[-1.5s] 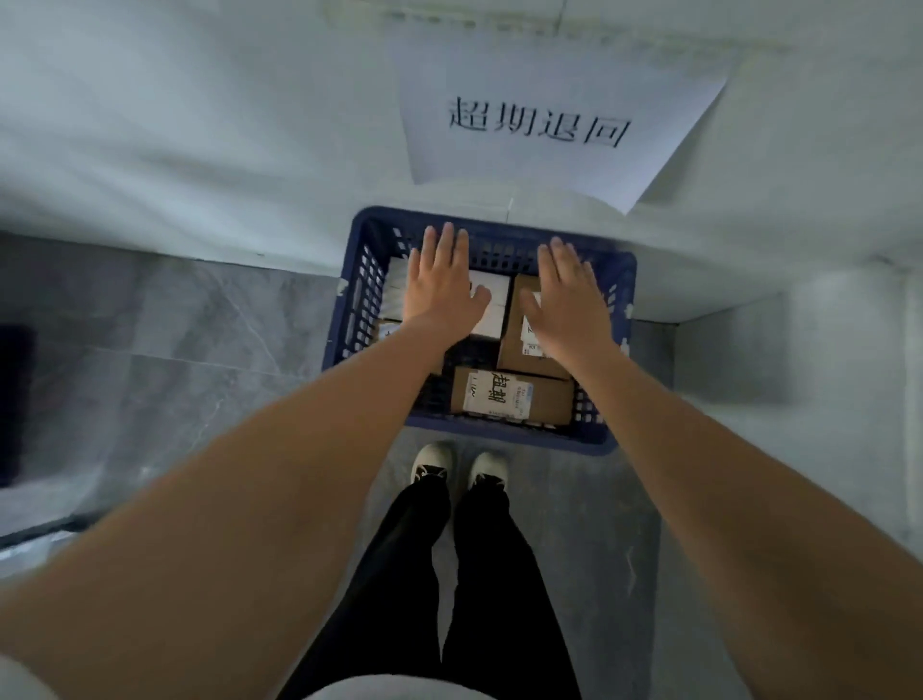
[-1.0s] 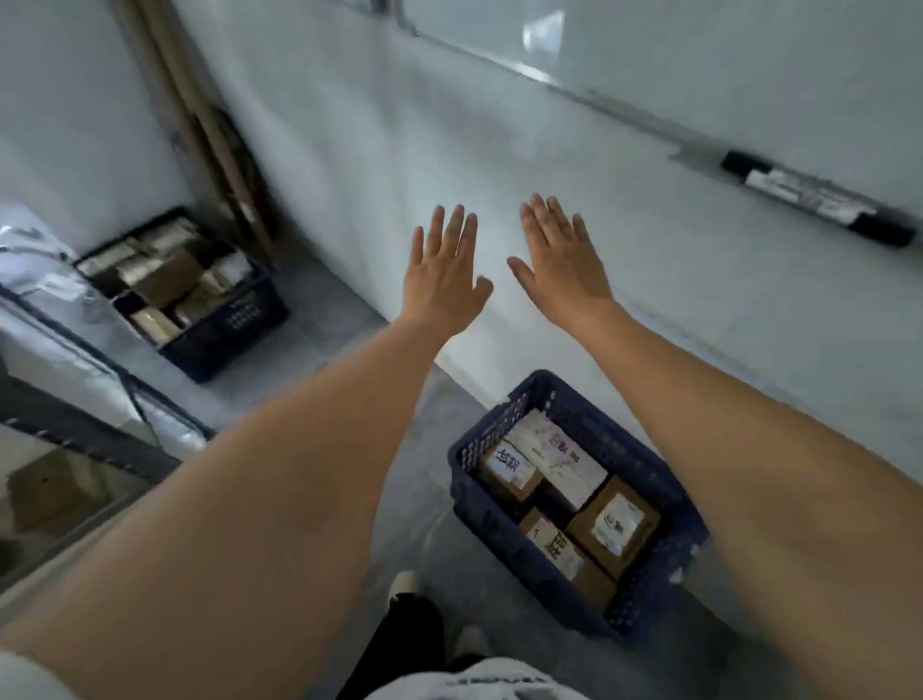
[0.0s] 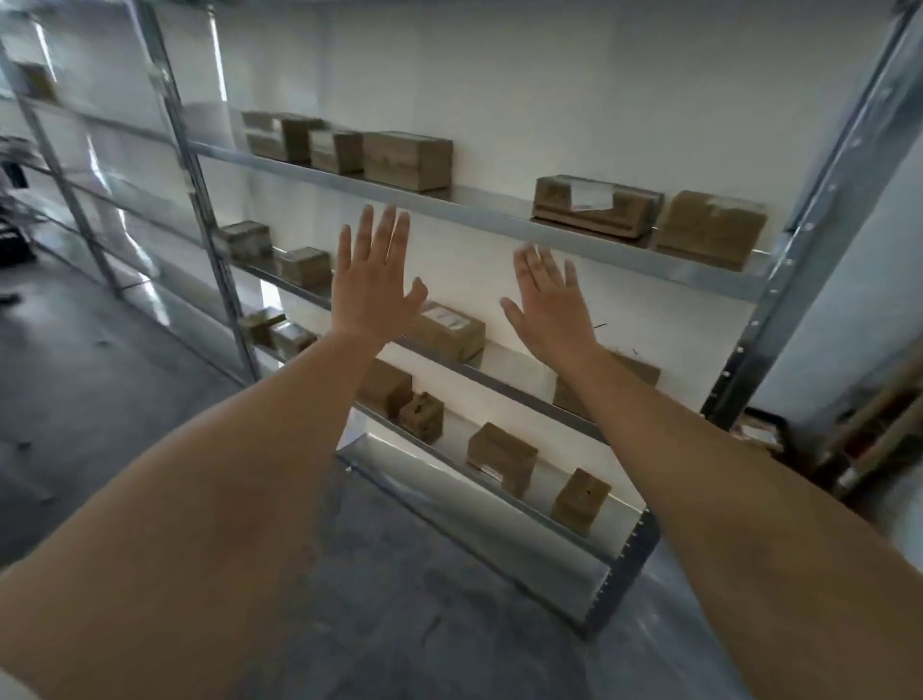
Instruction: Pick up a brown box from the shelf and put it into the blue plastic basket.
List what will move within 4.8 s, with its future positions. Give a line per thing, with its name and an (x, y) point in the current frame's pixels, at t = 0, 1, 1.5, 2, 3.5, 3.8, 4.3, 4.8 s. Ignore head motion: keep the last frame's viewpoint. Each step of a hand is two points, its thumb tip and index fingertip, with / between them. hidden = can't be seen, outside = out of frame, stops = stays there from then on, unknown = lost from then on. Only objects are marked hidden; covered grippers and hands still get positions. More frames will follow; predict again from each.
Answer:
flat brown box with white and blue shipping label: (447, 332) (447, 332) (440, 330) (445, 328) (422, 338) stops
brown box with white handwritten note: (617, 384) (617, 384) (617, 384) (617, 384) (617, 384) (607, 380) (598, 364) (585, 359)
left hand: (421, 279)/(400, 214) (396, 276)/(380, 256) (407, 289)/(410, 303) (399, 285)/(410, 287) (554, 324)/(556, 317) (568, 345)/(562, 357) (540, 325)/(560, 336) (568, 314)/(569, 334)
right hand: (504, 298)/(522, 250) (467, 298)/(487, 292) (476, 321)/(487, 335) (468, 325)/(476, 326) (593, 330)/(612, 330) (654, 368)/(674, 386) (668, 362)/(643, 376) (625, 357)/(615, 384)

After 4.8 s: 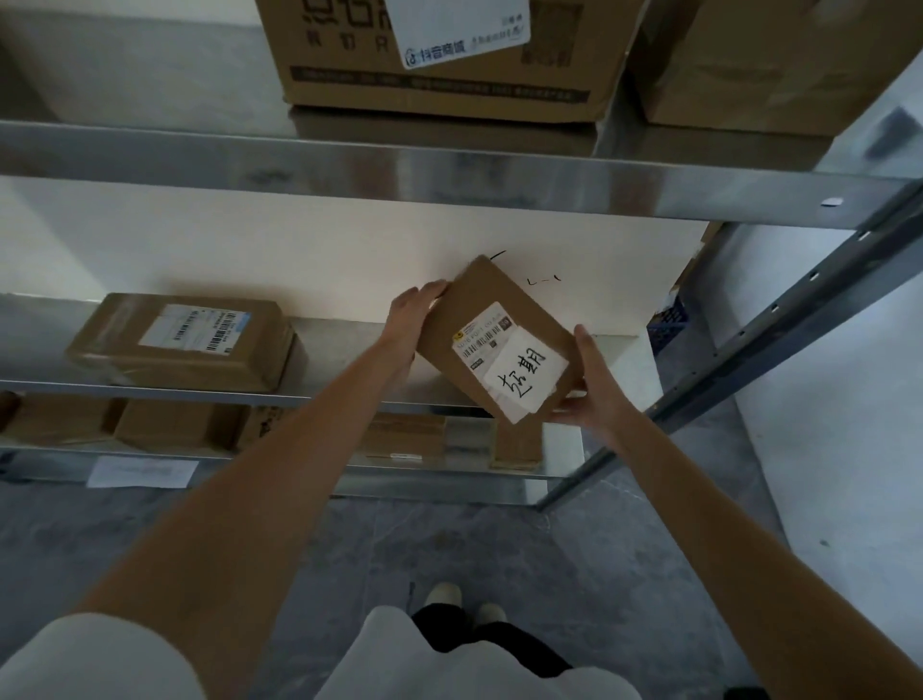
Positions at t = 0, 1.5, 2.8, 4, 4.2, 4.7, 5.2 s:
brown box with white handwritten note: (500, 342) (656, 562) outside outside outside outside outside
left hand: (447, 279)/(456, 302) (676, 512)/(664, 504) outside outside outside outside outside
right hand: (570, 328)/(554, 357) (752, 580)/(695, 569) outside outside outside outside outside

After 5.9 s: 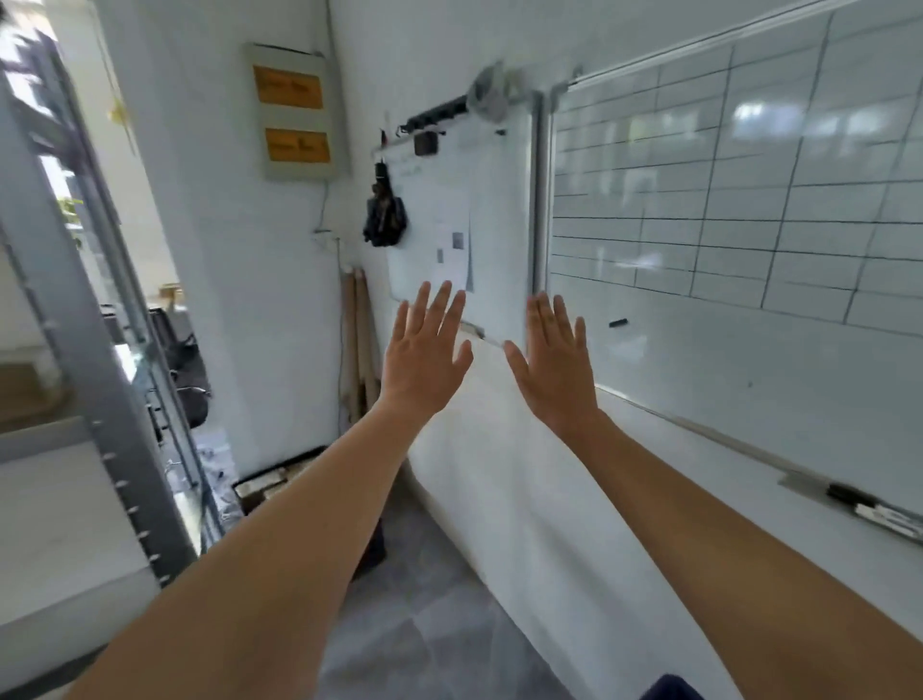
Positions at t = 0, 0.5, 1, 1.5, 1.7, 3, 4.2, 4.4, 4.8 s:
left hand: (465, 343)/(455, 294) (151, 412)/(107, 356) outside outside outside unknown
right hand: (511, 341)/(534, 299) (225, 403)/(236, 340) outside outside outside unknown

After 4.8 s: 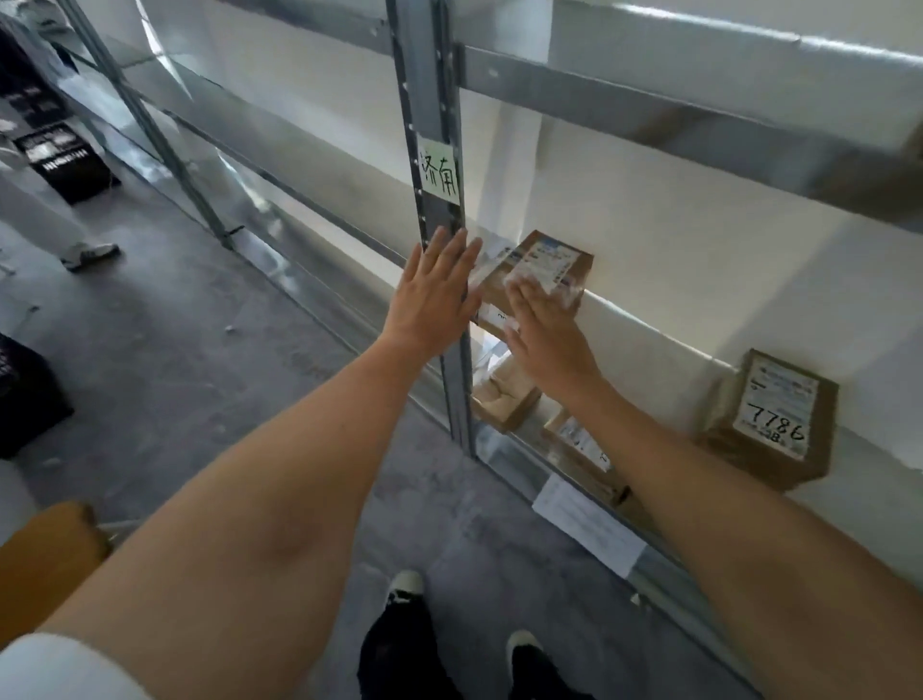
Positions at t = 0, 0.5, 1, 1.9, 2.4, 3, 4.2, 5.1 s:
small brown box marked 7786: (505, 394) (505, 394) (505, 394) (515, 394) (508, 413) (511, 394) stops
taped brown box with handwritten number on label: (584, 452) (584, 452) (584, 452) (584, 452) (584, 452) (584, 452) (585, 445) (569, 434)
left hand: (483, 284)/(473, 234) (467, 384)/(472, 375) (498, 388)/(493, 368) (483, 372)/(498, 373) (488, 382)/(499, 387) (499, 385)/(502, 373) (538, 416)/(549, 411) (590, 421)/(594, 410)
right hand: (506, 326)/(513, 281) (482, 406)/(497, 392) (503, 408)/(521, 398) (543, 401)/(539, 401) (541, 403)/(531, 406) (523, 389)/(520, 394) (615, 479)/(623, 472) (656, 483)/(676, 487)

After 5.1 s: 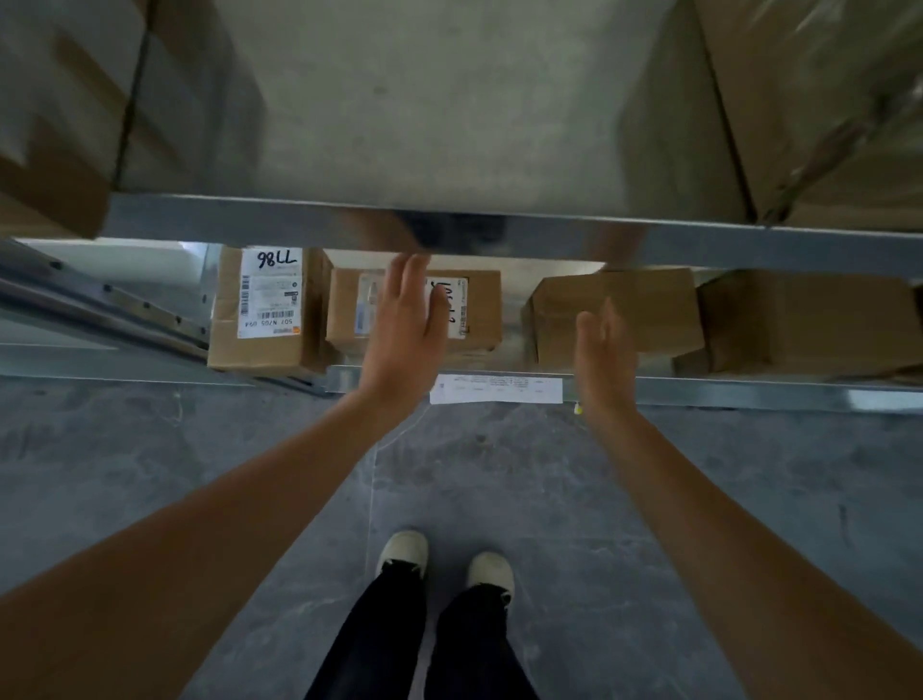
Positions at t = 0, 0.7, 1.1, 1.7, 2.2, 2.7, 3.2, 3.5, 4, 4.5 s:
long brown box with pale blue handwritten note: (614, 316) (623, 338) (678, 347) (693, 353) (682, 376) (690, 351) (733, 380) (861, 456) outside outside
left hand: (436, 283)/(430, 256) (551, 340)/(559, 340) (582, 332)/(591, 315) (622, 323)/(601, 321) (642, 344)/(595, 330) (675, 408)/(618, 395) (708, 368)/(665, 354) (857, 436)/(784, 409) outside unknown
right hand: (586, 313)/(609, 297) (709, 329)/(680, 335) (805, 323)/(751, 342) (789, 343)/(772, 332) (769, 358)/(752, 362) (724, 377)/(714, 361) (776, 417)/(760, 379) outside/(897, 448) outside unknown

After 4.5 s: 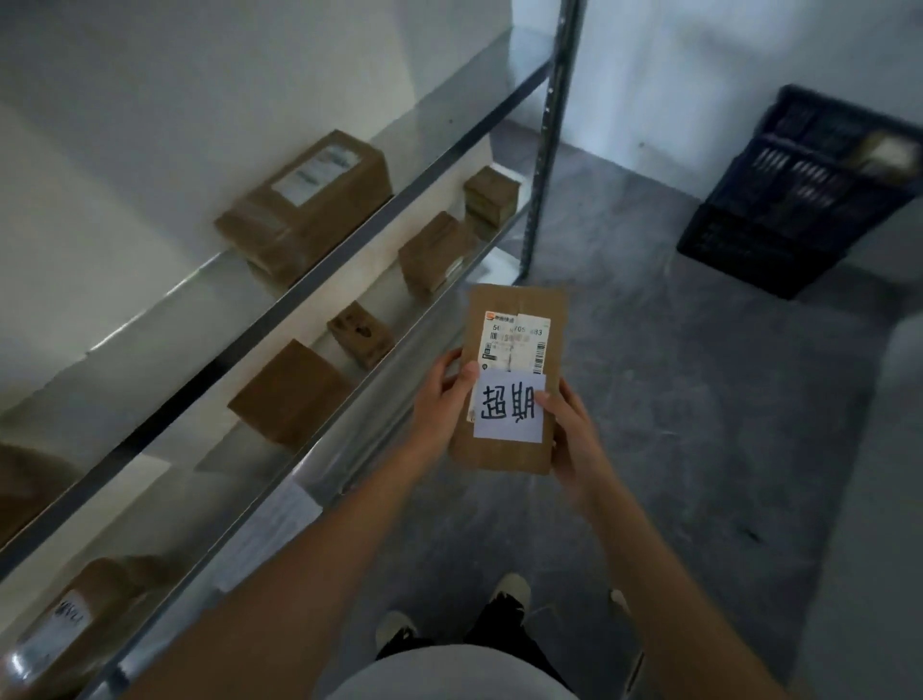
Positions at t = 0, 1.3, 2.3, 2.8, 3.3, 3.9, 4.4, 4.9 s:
long brown box with pale blue handwritten note: (509, 378) (770, 201) (837, 129) (833, 134) (783, 168) (762, 175) stops
left hand: (477, 362)/(467, 348) (797, 120)/(780, 129) (866, 26)/(850, 45) (839, 60)/(834, 73) (789, 106)/(783, 116) (773, 124)/(763, 127) (816, 89)/(797, 85) outside
right hand: (526, 395)/(537, 373) (834, 161)/(837, 171) outside (915, 82)/(911, 101) (844, 135)/(848, 150) (811, 149)/(807, 158) (830, 100)/(827, 113) outside

